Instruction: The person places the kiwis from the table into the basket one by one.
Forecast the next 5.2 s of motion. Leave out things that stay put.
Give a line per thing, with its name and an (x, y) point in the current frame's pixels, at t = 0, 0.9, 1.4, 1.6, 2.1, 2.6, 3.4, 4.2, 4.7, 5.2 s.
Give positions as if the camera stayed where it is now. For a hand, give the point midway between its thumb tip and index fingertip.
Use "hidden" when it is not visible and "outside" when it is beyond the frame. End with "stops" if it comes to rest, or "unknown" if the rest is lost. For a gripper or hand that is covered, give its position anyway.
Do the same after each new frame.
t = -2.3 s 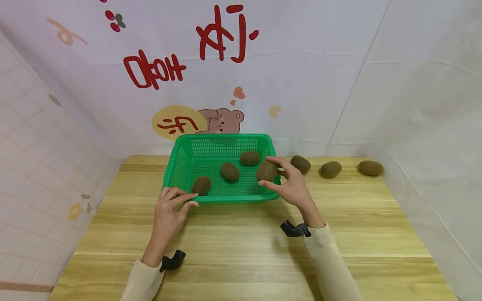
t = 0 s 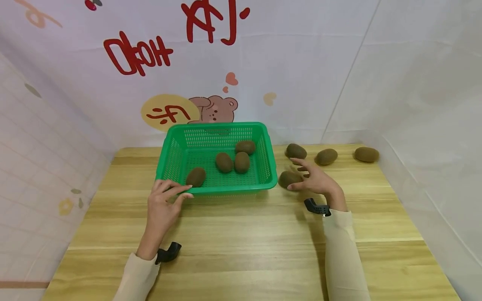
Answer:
brown kiwi: (290, 180) (292, 176) (296, 166) (296, 162) (294, 154) (280, 154) (252, 169) (241, 179) stops
right hand: (291, 173) (293, 176) (295, 166) (296, 162) (294, 153) (279, 154) (258, 160) (265, 154) (276, 150) (288, 145)

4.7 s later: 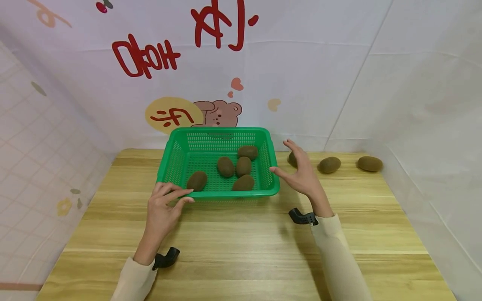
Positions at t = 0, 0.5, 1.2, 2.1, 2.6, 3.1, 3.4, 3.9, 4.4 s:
dark brown kiwi: (294, 160) (294, 160) (294, 160) (299, 158) (298, 157) (295, 153) (293, 150) (288, 145) (276, 146)
right hand: (279, 156) (291, 151) (297, 152) (299, 156) (298, 155) (296, 152) (293, 148) (286, 144) (274, 144)

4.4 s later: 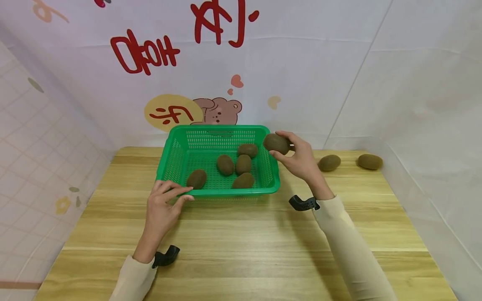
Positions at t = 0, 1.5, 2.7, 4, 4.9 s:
dark brown kiwi: (276, 144) (254, 177) stops
right hand: (274, 142) (275, 145) (313, 147) (330, 159) (323, 156)

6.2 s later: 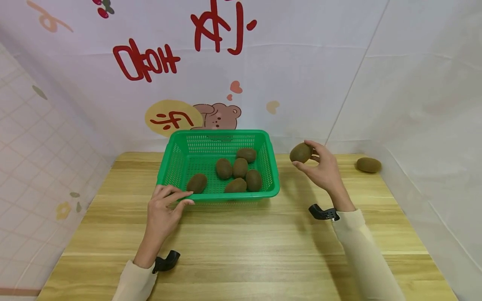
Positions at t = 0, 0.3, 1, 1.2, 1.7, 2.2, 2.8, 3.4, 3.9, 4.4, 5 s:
brown kiwi: (301, 153) (296, 152) (272, 149) (265, 149) (245, 155) (234, 163) (227, 186) (209, 172) stops
right hand: (301, 152) (295, 151) (271, 149) (263, 150) (243, 155) (228, 161) (220, 170) (233, 166) (254, 155) (278, 149) (300, 148)

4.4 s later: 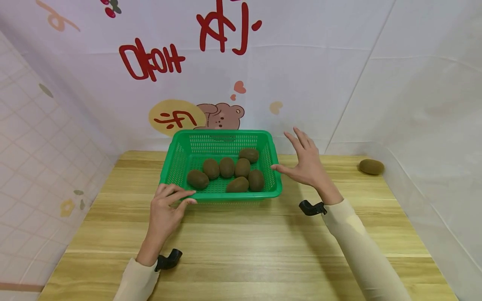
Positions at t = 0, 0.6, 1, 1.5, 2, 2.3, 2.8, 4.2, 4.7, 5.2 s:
brown kiwi: (371, 167) (371, 167) (371, 167) (371, 167) (371, 167) (371, 167) (371, 167) (365, 166) (354, 162) (339, 160)
right hand: (281, 150) (303, 150) (317, 151) (330, 153) (342, 153) (351, 153) (361, 157) (364, 163) (354, 159) (338, 157)

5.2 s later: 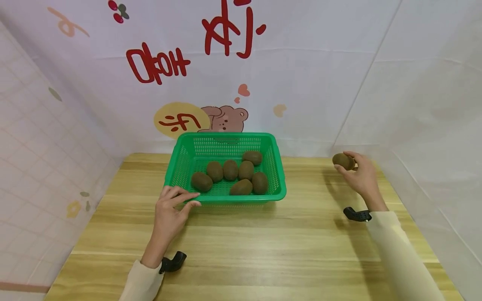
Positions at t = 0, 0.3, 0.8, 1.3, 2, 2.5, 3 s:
brown kiwi: (343, 161) (335, 158) (318, 156) (303, 155) (284, 154) (270, 155) (255, 156)
right hand: (342, 159) (333, 158) (317, 157) (302, 156) (280, 156) (264, 157) (249, 159)

